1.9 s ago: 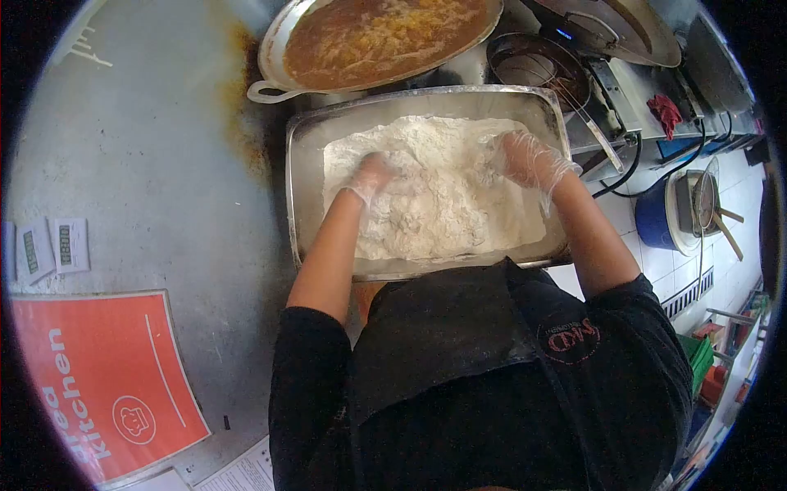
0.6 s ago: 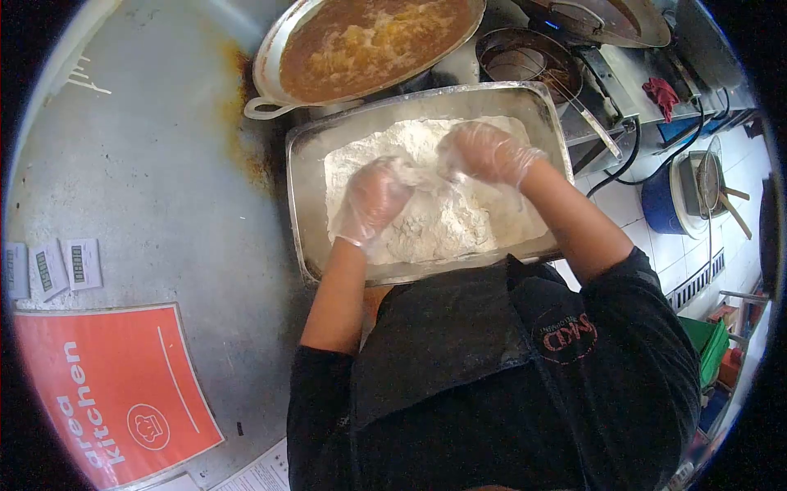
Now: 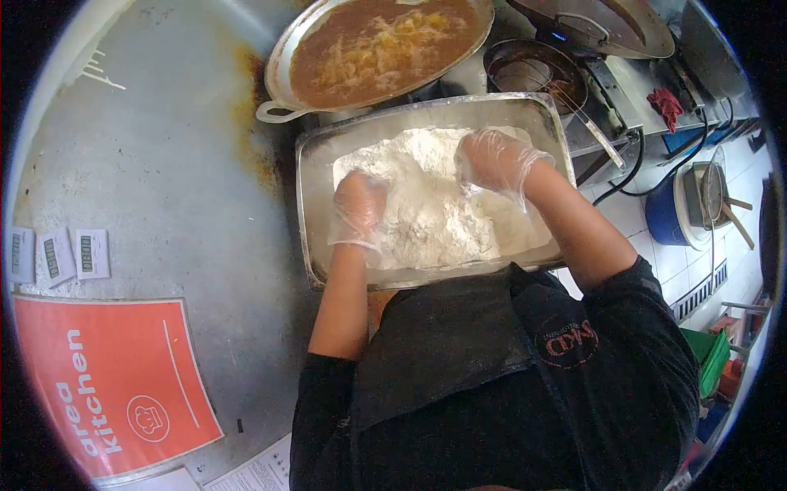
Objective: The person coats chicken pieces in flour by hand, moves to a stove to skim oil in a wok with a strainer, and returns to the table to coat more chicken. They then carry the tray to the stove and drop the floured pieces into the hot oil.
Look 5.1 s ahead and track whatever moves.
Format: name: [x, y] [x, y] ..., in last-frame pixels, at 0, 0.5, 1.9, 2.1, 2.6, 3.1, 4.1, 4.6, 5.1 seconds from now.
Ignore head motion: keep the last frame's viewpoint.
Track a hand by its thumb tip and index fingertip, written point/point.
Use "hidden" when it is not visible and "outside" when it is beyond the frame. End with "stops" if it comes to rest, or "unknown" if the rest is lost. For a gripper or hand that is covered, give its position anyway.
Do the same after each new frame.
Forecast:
flour-coated chicken piece: [467, 177] [412, 107] hidden hidden hidden hidden hidden hidden hidden
flour-coated chicken piece: [387, 194] [382, 202] [321, 72] [326, 87] hidden hidden hidden hidden hidden
flour-coated chicken piece: hidden hidden hidden hidden hidden hidden hidden [494, 192] [477, 163]
left hand: [393, 183]/[381, 185] [384, 201]/[375, 203] [312, 61]/[309, 63] [303, 74]/[299, 76] [334, 80]/[321, 83] [383, 201]/[370, 205] [366, 207]/[373, 199] [366, 203]/[374, 199] [375, 192]/[371, 198]
right hand: [461, 175]/[469, 163] [415, 88]/[412, 86] [522, 154]/[521, 138] [558, 156]/[559, 144] [520, 180]/[519, 167] [425, 197]/[420, 185] [489, 190]/[490, 179] [498, 205]/[508, 189] [474, 170]/[477, 160]

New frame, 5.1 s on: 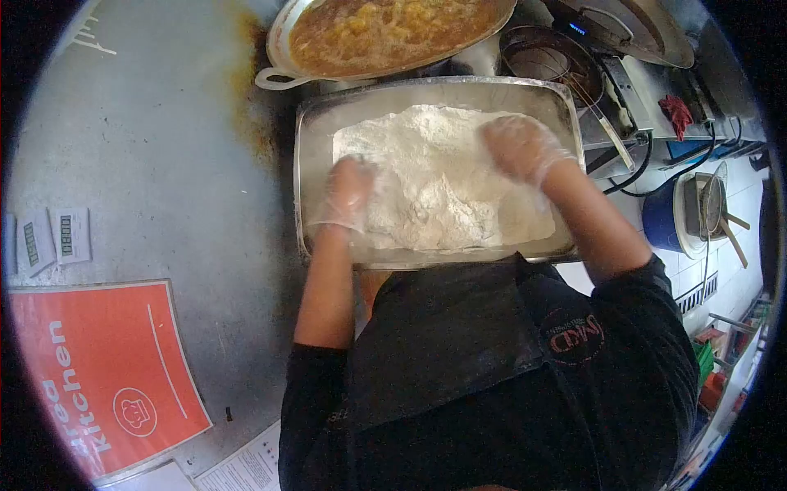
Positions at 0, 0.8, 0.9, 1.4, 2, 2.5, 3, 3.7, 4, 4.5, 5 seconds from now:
flour-coated chicken piece: [373, 182] [390, 165] [388, 171] [401, 184] [369, 219] [370, 220] [355, 110] [315, 25] hidden hidden hidden
flour-coated chicken piece: [489, 147] [462, 161] [487, 141] [481, 125] outside outside hidden hidden hidden hidden hidden
left hand: [379, 169]/[373, 174] [386, 169]/[390, 149] [376, 174]/[386, 156] [384, 185]/[383, 177] [350, 218]/[346, 222] [354, 222]/[350, 219] [332, 111]/[332, 96] [300, 7]/[297, 8] outside [380, 196]/[372, 193] [379, 221]/[377, 220]
right hand: [486, 154]/[490, 144] [469, 155]/[470, 145] [479, 145]/[483, 134] [485, 111]/[489, 100] outside outside [528, 166]/[520, 146] [563, 191]/[557, 188] [545, 194]/[540, 185] [467, 183]/[466, 164] [437, 201]/[448, 185]

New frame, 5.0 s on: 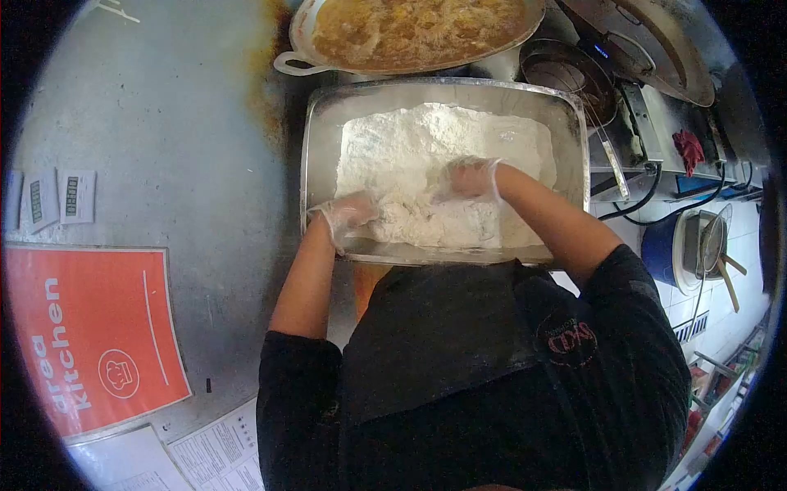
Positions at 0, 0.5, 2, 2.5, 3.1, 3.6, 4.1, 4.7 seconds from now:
flour-coated chicken piece: hidden [452, 186] [476, 177] [463, 159] [448, 159] [460, 145] [472, 104] outside
flour-coated chicken piece: hidden [390, 207] [411, 190] [421, 167] [421, 153] [412, 130] [382, 185] [384, 200]
left hand: [379, 214]/[377, 213] [381, 208]/[375, 208] [399, 196]/[399, 191] [419, 150]/[427, 160] [420, 157]/[417, 154] [392, 127]/[412, 119] [378, 182]/[379, 177] [381, 199]/[375, 197]
right hand: [438, 201]/[452, 187] [464, 193]/[463, 176] [488, 186]/[486, 174] [465, 159]/[477, 153] [459, 161]/[467, 154] [468, 145]/[479, 141] [471, 87]/[486, 92] outside

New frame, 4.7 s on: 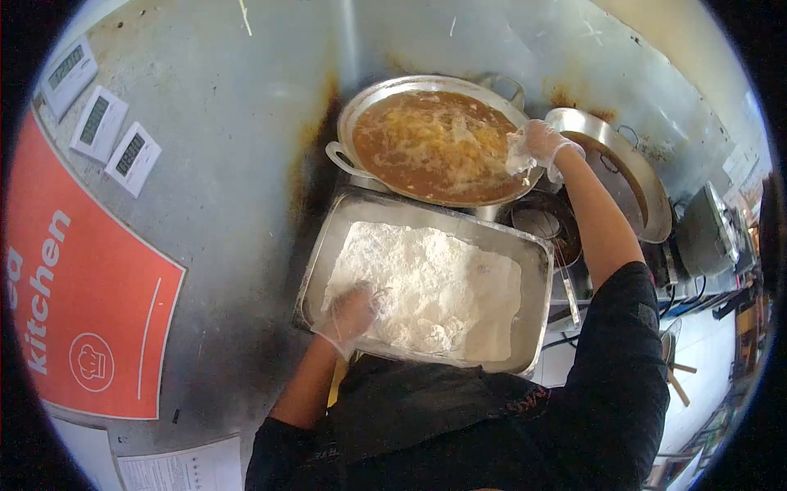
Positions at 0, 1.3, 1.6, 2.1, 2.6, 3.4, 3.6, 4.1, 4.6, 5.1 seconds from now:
flour-coated chicken piece: [379, 301] [400, 271] [414, 147] [394, 154] hidden hidden hidden hidden hidden hidden
flour-coated chicken piece: hidden hidden hidden hidden hidden hidden [398, 297] [398, 296] [385, 287] [422, 270]
flour-coated chicken piece: hidden hidden hidden hidden hidden hidden [430, 331] [438, 334] [482, 272] [442, 271]
left hand: [377, 299]/[371, 296] [397, 269]/[395, 260] [411, 139]/[407, 139] [388, 137]/[383, 133] [403, 268]/[390, 263] [375, 312]/[372, 307] [393, 306]/[395, 296] [389, 298]/[392, 288] [393, 275]/[388, 278] [422, 274]/[418, 272]
right hand: [532, 149]/[533, 150] [505, 58]/[503, 47] [536, 172]/[549, 170] [550, 294]/[552, 283] [486, 297]/[489, 286] [438, 339]/[437, 327] [445, 336]/[442, 329] [450, 330]/[445, 321] [482, 280]/[484, 263] [452, 275]/[459, 273]

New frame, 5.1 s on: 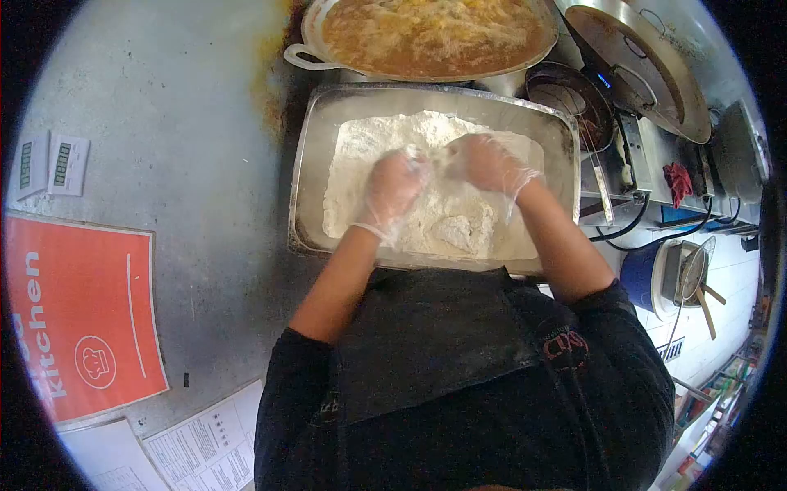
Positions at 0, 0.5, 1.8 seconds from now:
flour-coated chicken piece: [418, 162] [423, 167] [338, 198]
flour-coated chicken piece: [445, 160] [441, 177] [427, 45]
left hand: [419, 166]/[414, 164] [423, 163]/[418, 172] [344, 201]/[345, 199]
right hand: [456, 163]/[467, 160] [443, 169]/[445, 160] [473, 44]/[489, 40]

